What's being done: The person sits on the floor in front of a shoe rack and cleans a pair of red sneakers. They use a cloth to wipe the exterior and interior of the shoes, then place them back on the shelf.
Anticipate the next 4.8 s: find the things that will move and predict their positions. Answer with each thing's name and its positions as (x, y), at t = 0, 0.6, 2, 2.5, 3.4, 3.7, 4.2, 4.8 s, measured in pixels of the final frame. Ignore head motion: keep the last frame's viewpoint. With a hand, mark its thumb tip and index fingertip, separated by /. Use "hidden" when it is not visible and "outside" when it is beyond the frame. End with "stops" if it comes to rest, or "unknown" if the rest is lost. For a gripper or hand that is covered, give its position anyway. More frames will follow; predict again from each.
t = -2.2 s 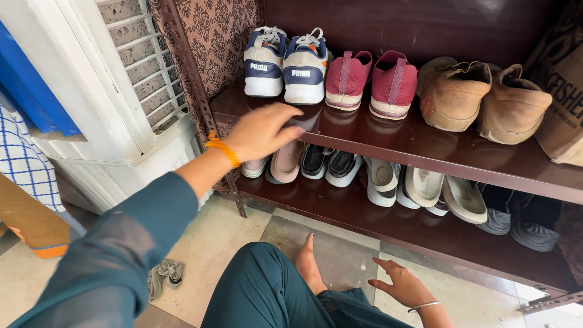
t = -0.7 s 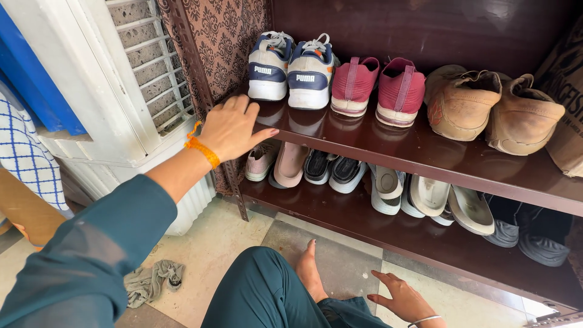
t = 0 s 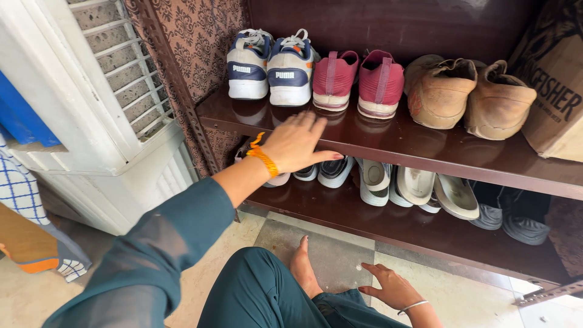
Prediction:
left hand: (337, 158)/(320, 117) (387, 148)/(352, 118) (425, 239)/(455, 195) (324, 160)/(316, 122) (315, 152)/(306, 126) (315, 153)/(305, 125) (309, 164)/(308, 124) (318, 177)/(313, 127)
right hand: (358, 290)/(362, 265) (358, 289)/(361, 263) (357, 289)/(359, 262) (366, 256)/(368, 254) (357, 140)/(387, 116) (340, 134)/(371, 108) (374, 201)/(371, 198) (362, 146)/(374, 121)

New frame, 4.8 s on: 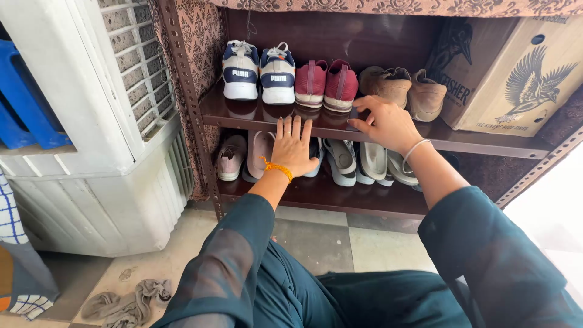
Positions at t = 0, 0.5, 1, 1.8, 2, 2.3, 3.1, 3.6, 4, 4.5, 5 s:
red knit sneaker: (311, 84) (311, 84) (311, 84) (311, 84) (311, 84) (311, 84) (316, 77) (317, 76) (315, 77) (317, 73) (367, 92)
red knit sneaker: (340, 87) (342, 91) (351, 80) (344, 93) (342, 94) (343, 92) (359, 90) stops
left hand: (314, 158)/(307, 119) (321, 157)/(314, 120) (369, 124)/(344, 100) (332, 176)/(343, 173) (319, 126)/(323, 124) (302, 99)/(309, 87) (314, 114)/(309, 113) (340, 124)/(316, 104) (339, 157)/(333, 125) (331, 219)/(344, 212) (331, 206)/(336, 203)
right hand: (352, 124)/(356, 107) (349, 78)/(358, 72) (369, 64)/(373, 68) (351, 75)/(359, 82) (350, 77)/(358, 84) (354, 74)/(366, 66) (321, 65)/(332, 64) (323, 65)/(333, 64) (321, 65)/(331, 66) (328, 59)/(337, 63) (396, 101)/(401, 103)

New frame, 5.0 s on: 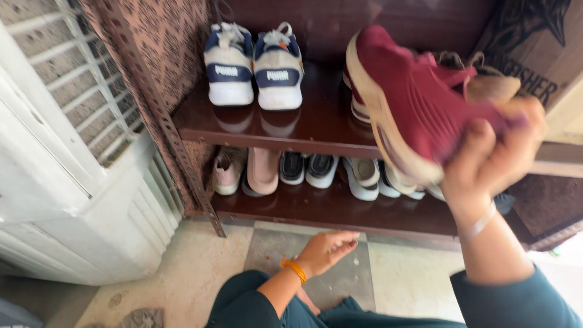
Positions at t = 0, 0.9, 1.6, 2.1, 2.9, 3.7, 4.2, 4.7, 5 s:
red knit sneaker: (419, 105) (388, 232) (404, 256) (412, 260) (415, 264) (453, 260) (455, 269) (476, 270) (486, 270)
left hand: (353, 245)/(358, 235) (385, 266)/(369, 211) (375, 251)/(359, 210) (374, 247)/(365, 217) (406, 259)/(403, 234) (394, 234)/(389, 216) (390, 238)/(388, 223) (387, 237)/(385, 224) (390, 243)/(381, 224)
right hand: (473, 122)/(478, 120) (375, 263)/(413, 215) (389, 264)/(419, 222) (397, 261)/(431, 224) (407, 264)/(422, 227) (478, 252)/(487, 239) (478, 251)/(487, 242) (519, 262)/(533, 263) (550, 270)/(549, 268)

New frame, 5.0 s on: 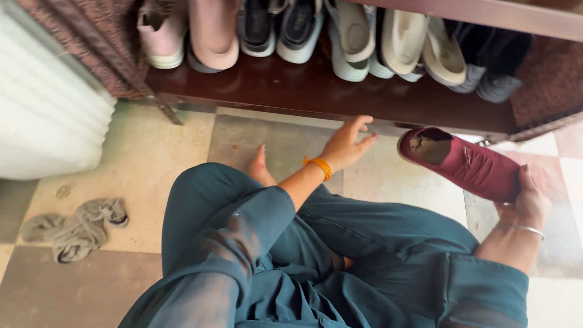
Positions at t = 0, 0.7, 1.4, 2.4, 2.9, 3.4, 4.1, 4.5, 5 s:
red knit sneaker: (463, 166) (456, 152) (441, 157) stops
left hand: (377, 139)/(370, 118) (419, 184)/(416, 118) (409, 183)/(421, 132) (416, 191)/(429, 142) (412, 172)/(423, 144) (408, 172)/(424, 143) (414, 173)/(426, 145) (417, 179)/(424, 146) (413, 178)/(421, 142)
right hand: (529, 167)/(527, 165) (486, 151)/(479, 147) (501, 147)/(454, 149) (456, 170)/(455, 160) (448, 171)/(445, 165) (450, 173)/(449, 164) (457, 172)/(454, 162) (455, 172)/(453, 163) (450, 174)/(446, 165)

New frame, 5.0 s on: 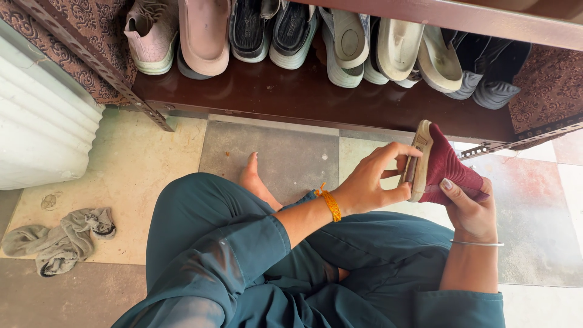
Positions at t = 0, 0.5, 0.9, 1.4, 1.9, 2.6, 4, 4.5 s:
red knit sneaker: (438, 164) (440, 161) (456, 175) (534, 234) (553, 218) (570, 223) (529, 250) (569, 247)
left hand: (411, 191)/(419, 153) (414, 184)/(408, 163) (385, 162)/(395, 153) (388, 158)/(378, 137) (343, 145)/(344, 132) (348, 149)/(349, 136) (348, 149)/(347, 143) (345, 153)/(348, 145)
right hand: (448, 184)/(444, 174) (434, 197)/(441, 185) (532, 179)/(530, 165) outside outside outside outside outside

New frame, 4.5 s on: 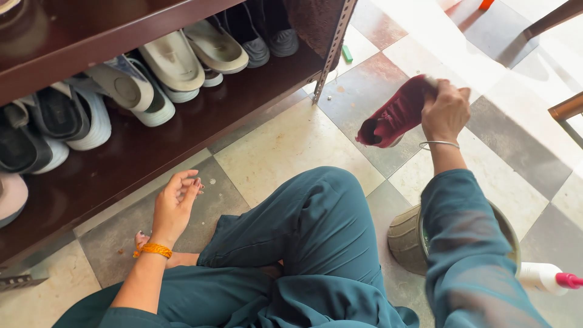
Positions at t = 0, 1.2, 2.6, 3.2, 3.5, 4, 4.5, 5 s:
red knit sneaker: (396, 114) (377, 132) (174, 171) (197, 177) (194, 178) (199, 172) (216, 175) (210, 177)
red knit sneaker: hidden hidden outside (24, 10) (56, 3) (130, 15) (361, 75) (367, 129)
left hand: (198, 182)/(198, 172) (214, 173)/(211, 158) (153, 219)/(155, 191) (173, 215)/(180, 196) (169, 214)/(176, 193) (176, 210)/(177, 189) (194, 210)/(198, 194) (192, 208)/(197, 190)
right hand: (421, 96)/(425, 92) (394, 113)/(397, 110) outside outside outside (56, 12)/outside (354, 67)/(412, 1) (370, 103)/(393, 94)

